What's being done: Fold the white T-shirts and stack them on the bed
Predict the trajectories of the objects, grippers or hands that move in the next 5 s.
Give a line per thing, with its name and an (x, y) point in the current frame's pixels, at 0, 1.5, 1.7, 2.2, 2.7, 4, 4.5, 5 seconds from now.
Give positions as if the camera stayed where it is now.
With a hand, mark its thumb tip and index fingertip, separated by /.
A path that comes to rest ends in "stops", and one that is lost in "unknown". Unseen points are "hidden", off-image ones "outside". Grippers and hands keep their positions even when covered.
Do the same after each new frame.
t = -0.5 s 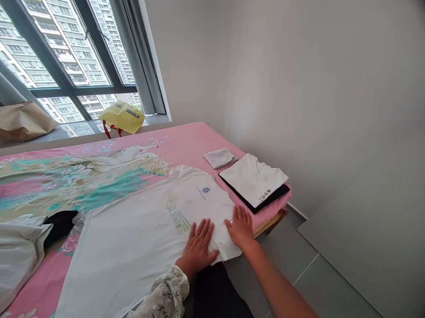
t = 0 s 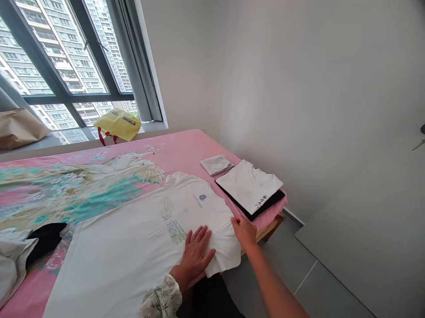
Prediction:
white T-shirt with green print and blue logo: (149, 243) (174, 210) (173, 210) (169, 216) (157, 233) (146, 264) (144, 259) (144, 259)
left hand: (212, 249)/(212, 229) (222, 197)/(228, 199) (224, 198)/(229, 200) (225, 196)/(226, 194) (197, 227)/(195, 215) outside outside/(99, 299) outside
right hand: (233, 216)/(235, 223) (237, 214)/(239, 226) (236, 215)/(239, 226) (237, 216)/(240, 223) (207, 213)/(206, 205) (206, 245)/(210, 227) (154, 275)/(159, 248) (233, 239)/(236, 224)

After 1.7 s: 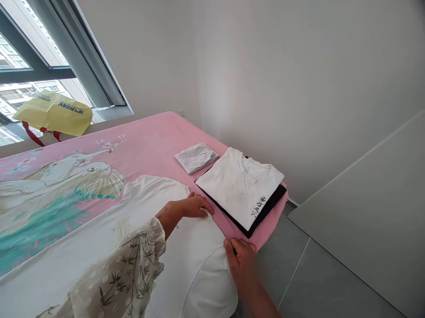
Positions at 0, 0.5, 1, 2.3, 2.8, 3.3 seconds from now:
white T-shirt with green print and blue logo: (123, 256) (114, 271) (93, 310) outside outside outside
left hand: (206, 215)/(214, 215) (208, 210)/(210, 204) (168, 273)/(166, 249) unknown
right hand: (226, 241)/(231, 257) (227, 240)/(233, 250) (180, 251)/(179, 234) (185, 299)/(191, 260) outside (224, 284)/(228, 252)

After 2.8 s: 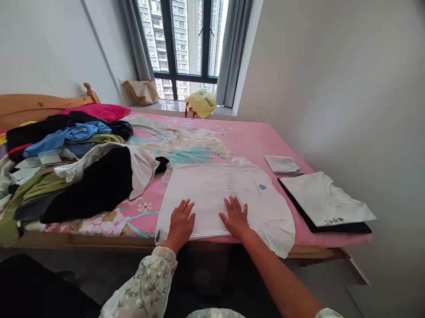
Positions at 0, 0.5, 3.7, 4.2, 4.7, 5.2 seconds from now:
white T-shirt with green print and blue logo: (222, 199) (222, 199) (221, 186) (221, 187) stops
left hand: (192, 215)/(193, 205) (163, 238)/(158, 221) (170, 204)/(163, 209) (170, 202)/(164, 211) unknown
right hand: (222, 213)/(226, 199) (289, 228)/(295, 219) (283, 202)/(283, 204) (282, 203)/(283, 206) (266, 188)/(265, 185) (266, 182)/(265, 182)

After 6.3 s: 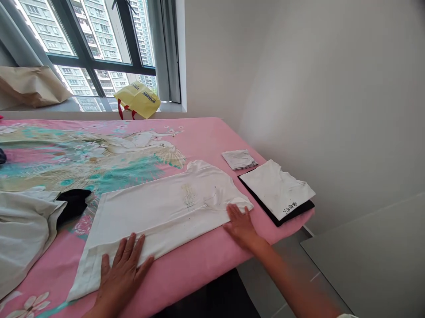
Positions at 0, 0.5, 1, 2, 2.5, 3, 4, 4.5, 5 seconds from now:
white T-shirt with green print and blue logo: (171, 216) (171, 216) (171, 216) (171, 216) (171, 216) (171, 216) (170, 214) (174, 223) (171, 227)
left hand: (149, 257)/(142, 236) (143, 259)/(136, 239) (125, 261)/(122, 242) (96, 271)/(85, 257) (140, 262)/(142, 240) (112, 230)/(113, 220) (111, 198)/(112, 197) (87, 246)/(100, 240) (85, 256)/(99, 247)
right hand: (224, 225)/(227, 208) (242, 218)/(244, 207) (220, 214)/(220, 203) (204, 218)/(208, 203) (188, 236)/(186, 219) (201, 191)/(198, 185) (201, 167)/(202, 165) (220, 204)/(222, 202) unknown

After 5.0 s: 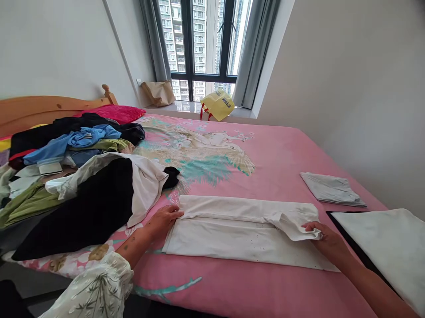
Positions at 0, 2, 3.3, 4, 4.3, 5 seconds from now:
left hand: (177, 216)/(185, 214) (184, 199)/(183, 199) (186, 221)/(188, 220) (200, 237)/(211, 229) (198, 246)/(189, 225) (178, 237)/(184, 220)

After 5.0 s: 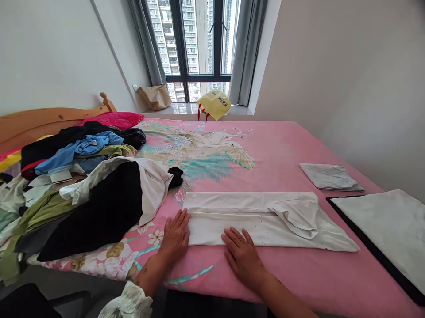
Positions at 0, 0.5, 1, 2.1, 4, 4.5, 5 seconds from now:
white T-shirt with green print and blue logo: (258, 220) (256, 220) (255, 217) (255, 217) hidden (254, 209) (259, 209)
left hand: (188, 231)/(192, 215) (185, 210)/(192, 207) (192, 215)/(195, 206) (200, 208)/(198, 196) (204, 203)/(202, 192) stops
right hand: (229, 249)/(221, 237) (230, 249)/(222, 237) (231, 249)/(223, 237) (281, 210)/(273, 207) unknown

